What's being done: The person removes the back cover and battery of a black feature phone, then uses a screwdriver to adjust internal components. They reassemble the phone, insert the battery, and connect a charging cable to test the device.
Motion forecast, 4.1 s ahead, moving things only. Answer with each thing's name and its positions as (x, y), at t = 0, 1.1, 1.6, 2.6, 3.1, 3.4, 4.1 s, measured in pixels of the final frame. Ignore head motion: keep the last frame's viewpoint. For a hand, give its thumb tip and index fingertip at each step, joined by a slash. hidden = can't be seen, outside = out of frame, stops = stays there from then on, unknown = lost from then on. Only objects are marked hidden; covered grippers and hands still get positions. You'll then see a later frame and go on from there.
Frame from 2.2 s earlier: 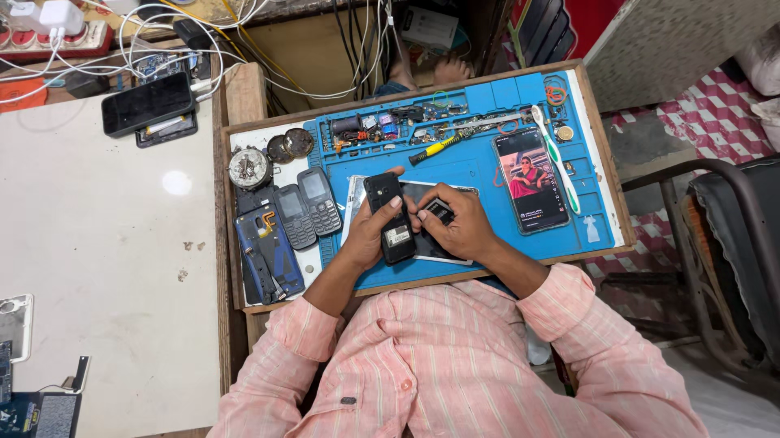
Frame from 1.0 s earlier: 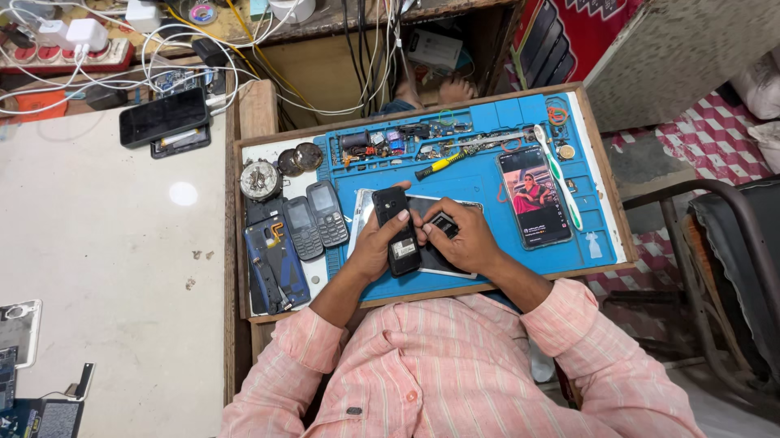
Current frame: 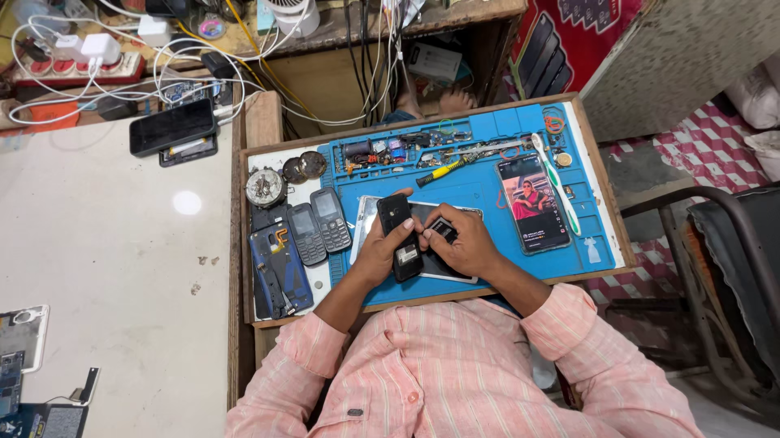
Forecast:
left hand: (410, 222)/(409, 191) (409, 224)/(405, 192) (404, 221)/(398, 192) (389, 212)/(401, 193) (397, 216)/(404, 193) (398, 220)/(412, 197) (405, 232)/(426, 219)
right hand: (425, 230)/(429, 229) (423, 230)/(427, 230) (419, 228)/(421, 227) (440, 217)/(429, 207) (441, 223)/(443, 221) (442, 220)/(442, 214) (444, 226)/(426, 204)

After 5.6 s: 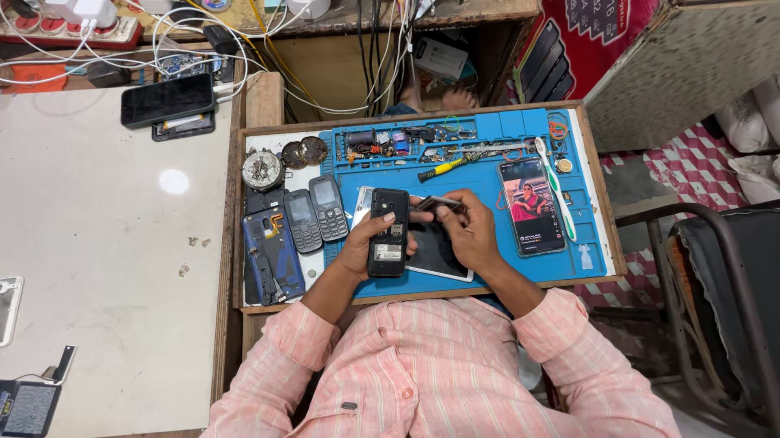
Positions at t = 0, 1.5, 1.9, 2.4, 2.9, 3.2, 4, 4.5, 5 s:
Samsung phone battery: (439, 204) (439, 206) (438, 208) (438, 210) (442, 224) (440, 226) (439, 228) (434, 210) (482, 183)
right hand: (439, 206)/(439, 202) (435, 212)/(433, 192) (436, 213)/(433, 194) (434, 213)/(431, 197) (430, 217)/(429, 211) (426, 220)/(426, 214) (426, 222)/(439, 219) (443, 227)/(444, 198) (492, 177)/(478, 177)

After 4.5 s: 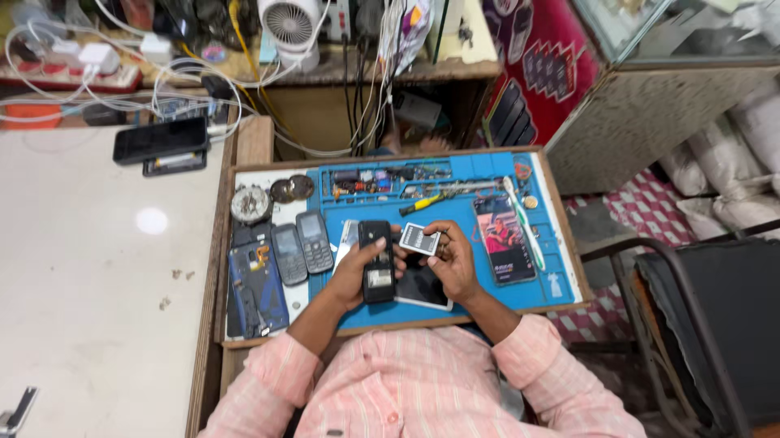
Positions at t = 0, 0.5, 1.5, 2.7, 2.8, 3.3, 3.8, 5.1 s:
Samsung phone battery: (420, 240) (464, 215) (418, 254) (425, 241) (437, 229) (451, 230) (421, 248) (415, 269)
left hand: (382, 241)/(397, 229) (384, 240)/(398, 229) (385, 241)/(398, 230) (363, 228)/(398, 227) (357, 228)/(398, 229) (348, 228)/(399, 226) (359, 230)/(402, 228) (378, 239)/(403, 235)
right hand: (429, 255)/(429, 229) (473, 210)/(461, 210) (424, 249)/(416, 254) (426, 241)/(423, 222) (440, 230)/(434, 213) (458, 228)/(451, 214) (435, 250)/(427, 243) (531, 212)/(517, 204)

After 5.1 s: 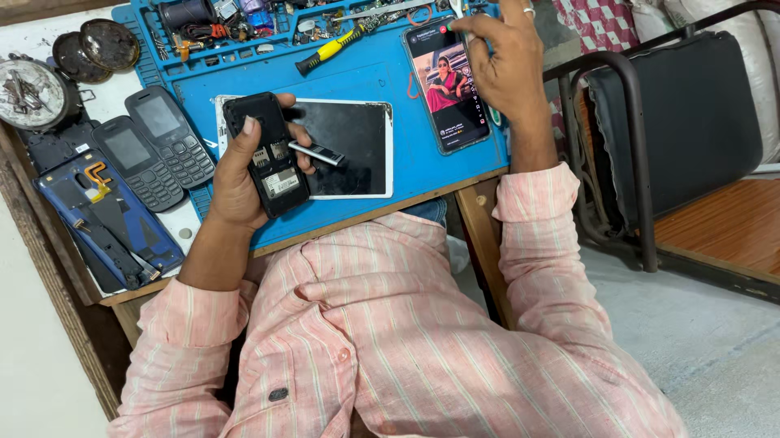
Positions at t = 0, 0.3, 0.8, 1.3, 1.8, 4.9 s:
black feature phone with open back: (267, 153) (268, 156) (269, 155) (270, 156) (273, 158) (286, 170)
left hand: (246, 119)/(289, 101) (250, 120)/(289, 102) (259, 123)/(292, 102) (263, 126)/(291, 105) (270, 131)/(294, 108) (288, 144)/(304, 116)

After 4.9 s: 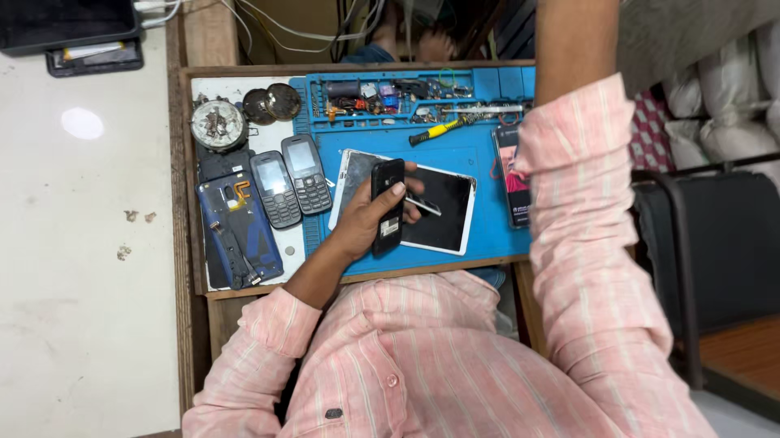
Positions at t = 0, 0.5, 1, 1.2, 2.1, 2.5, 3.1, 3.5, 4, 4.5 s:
black feature phone with open back: (388, 207) (381, 119) (369, 119) (402, 156) (228, 117) (251, 120) (314, 143) (324, 147) (327, 151) (331, 153)
white charging cable: hidden hidden (475, 75) (488, 93) (353, 100) (375, 105) (639, 151) (473, 145) (461, 140) (462, 140)
left hand: (399, 185)/(410, 166) (412, 124)/(399, 72) (380, 107)/(396, 44) (415, 156)/(440, 101) (194, 97)/(195, 32) (232, 105)/(229, 46) (291, 111)/(329, 92) (272, 121)/(331, 106) (271, 133)/(345, 110) (272, 134)/(346, 111)

